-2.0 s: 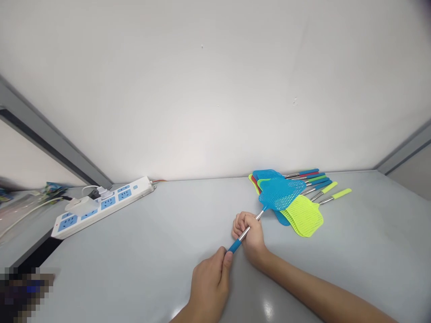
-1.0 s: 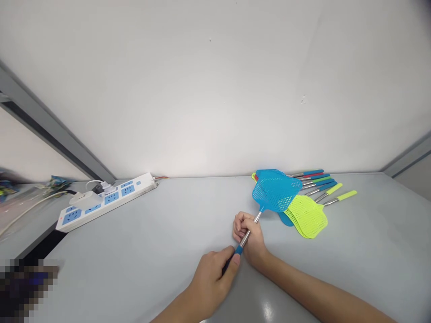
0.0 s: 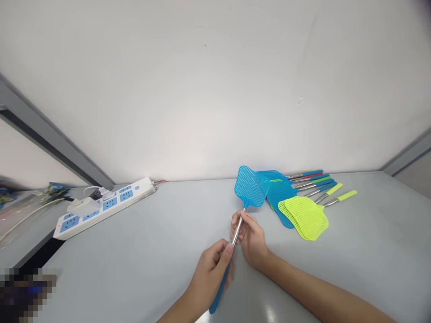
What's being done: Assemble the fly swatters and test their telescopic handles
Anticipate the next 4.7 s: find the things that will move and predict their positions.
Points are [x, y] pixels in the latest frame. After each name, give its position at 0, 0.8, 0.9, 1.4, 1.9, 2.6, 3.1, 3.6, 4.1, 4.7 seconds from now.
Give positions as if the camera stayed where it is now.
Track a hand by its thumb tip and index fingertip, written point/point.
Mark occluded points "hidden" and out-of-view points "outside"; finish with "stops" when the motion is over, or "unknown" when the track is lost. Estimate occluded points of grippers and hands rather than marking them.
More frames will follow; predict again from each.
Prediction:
blue telescopic fly swatter: [240, 223] [246, 227] [245, 228] [243, 227] [241, 225] [243, 225] [244, 223] [236, 214] [234, 216] [230, 220]
left hand: [232, 246]/[233, 263] [229, 242]/[225, 269] [227, 241]/[221, 270] [226, 243]/[219, 265] [229, 242]/[221, 265] [230, 249]/[230, 263] [229, 248]/[229, 261] [222, 236]/[229, 248] [225, 237]/[230, 253] [229, 241]/[239, 253]
right hand: [243, 212]/[236, 223] [230, 222]/[219, 233] [228, 223]/[215, 229] [225, 234]/[214, 234] [226, 233]/[222, 238] [227, 233]/[221, 237] [227, 230]/[219, 233] [231, 214]/[224, 214] [231, 214]/[227, 226] [230, 214]/[225, 229]

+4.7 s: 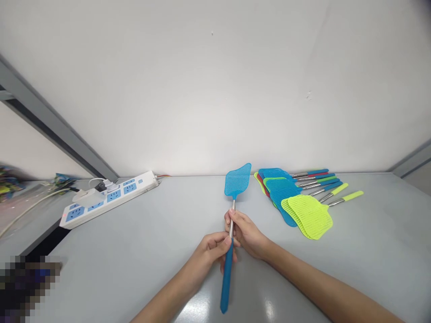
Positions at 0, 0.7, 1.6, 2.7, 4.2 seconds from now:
blue telescopic fly swatter: [233, 215] [230, 219] [231, 220] [232, 215] [221, 236]
left hand: [232, 235]/[241, 248] [238, 243]/[235, 258] [234, 236]/[240, 253] [224, 226]/[230, 226] [219, 226]/[221, 250]
right hand: [233, 209]/[227, 224] [228, 220]/[236, 195] [235, 216]/[226, 206] [234, 216]/[228, 216] [226, 224]/[228, 240]

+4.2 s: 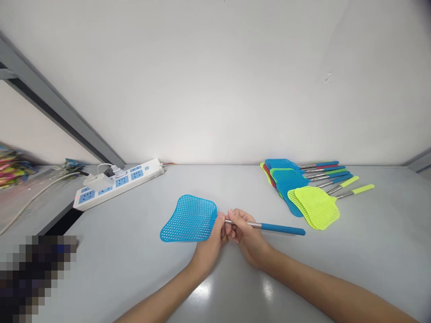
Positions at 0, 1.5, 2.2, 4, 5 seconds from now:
blue telescopic fly swatter: [228, 222] [226, 210] [225, 208] [221, 211] [220, 212]
left hand: [225, 213]/[227, 235] [221, 204]/[215, 220] [218, 203]/[215, 219] [224, 208]/[223, 229] [219, 209]/[217, 230]
right hand: [233, 211]/[234, 226] [235, 200]/[230, 208] [236, 199]/[231, 208] [234, 200]/[236, 216] [235, 204]/[238, 202]

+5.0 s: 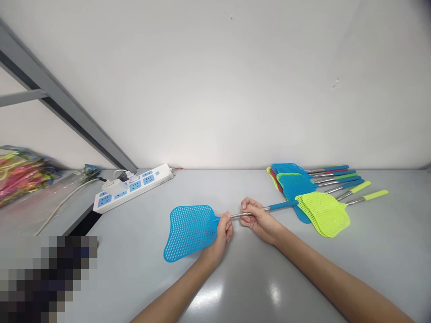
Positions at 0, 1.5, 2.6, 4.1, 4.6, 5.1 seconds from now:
blue telescopic fly swatter: [228, 217] [224, 213] [216, 222] [219, 219] [209, 240] [207, 236]
left hand: [227, 214]/[225, 234] [219, 210]/[215, 229] [233, 213]/[238, 235] [227, 211]/[226, 232] [248, 230]/[245, 242] [240, 223]/[236, 254]
right hand: [243, 209]/[245, 208] [248, 206]/[251, 205] [242, 211]/[238, 213] [250, 211]/[250, 211] [244, 227]/[241, 227] [242, 225]/[236, 224]

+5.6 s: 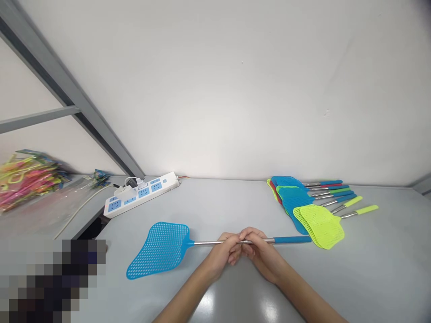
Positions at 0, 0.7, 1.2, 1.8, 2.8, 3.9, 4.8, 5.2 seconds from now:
blue telescopic fly swatter: [213, 242] [214, 237] [215, 235] [212, 233] [203, 241] [205, 231] [207, 225] [206, 225]
left hand: [242, 235]/[232, 252] [239, 229]/[226, 245] [238, 226]/[223, 243] [235, 224]/[223, 243] [244, 230]/[240, 258] [234, 224]/[223, 239] [226, 218]/[215, 234] [225, 218]/[214, 233]
right hand: [245, 236]/[243, 239] [249, 233]/[250, 235] [251, 230]/[253, 234] [256, 226]/[257, 230] [248, 233]/[247, 238] [258, 225]/[260, 228] [265, 221]/[266, 223] [267, 220]/[267, 223]

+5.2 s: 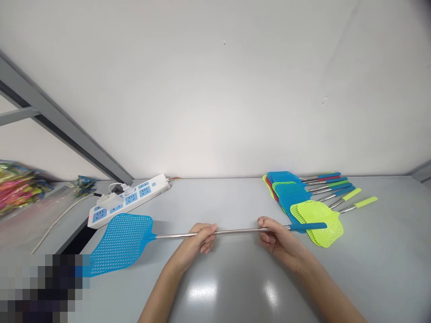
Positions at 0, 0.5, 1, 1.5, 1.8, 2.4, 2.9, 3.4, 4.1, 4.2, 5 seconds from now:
blue telescopic fly swatter: [196, 235] [198, 233] [199, 233] [198, 232] [198, 232] [197, 231] [205, 230] [221, 220] [210, 226] [206, 229] [170, 250]
left hand: [217, 224]/[205, 243] [215, 223]/[202, 242] [213, 224]/[198, 241] [209, 223]/[195, 241] [207, 223]/[193, 241] [204, 222]/[190, 239] [209, 221]/[196, 239] [188, 211]/[195, 231] [207, 219]/[208, 237] [210, 221]/[212, 238] [237, 238]/[233, 255]
right hand: [262, 225]/[263, 227] [265, 223]/[266, 225] [268, 222]/[269, 224] [269, 222]/[270, 224] [269, 221]/[270, 224] [272, 218]/[274, 221] [272, 217]/[271, 218] [277, 212]/[275, 214] [267, 217]/[263, 218] [264, 219]/[262, 222] [246, 234]/[253, 254]

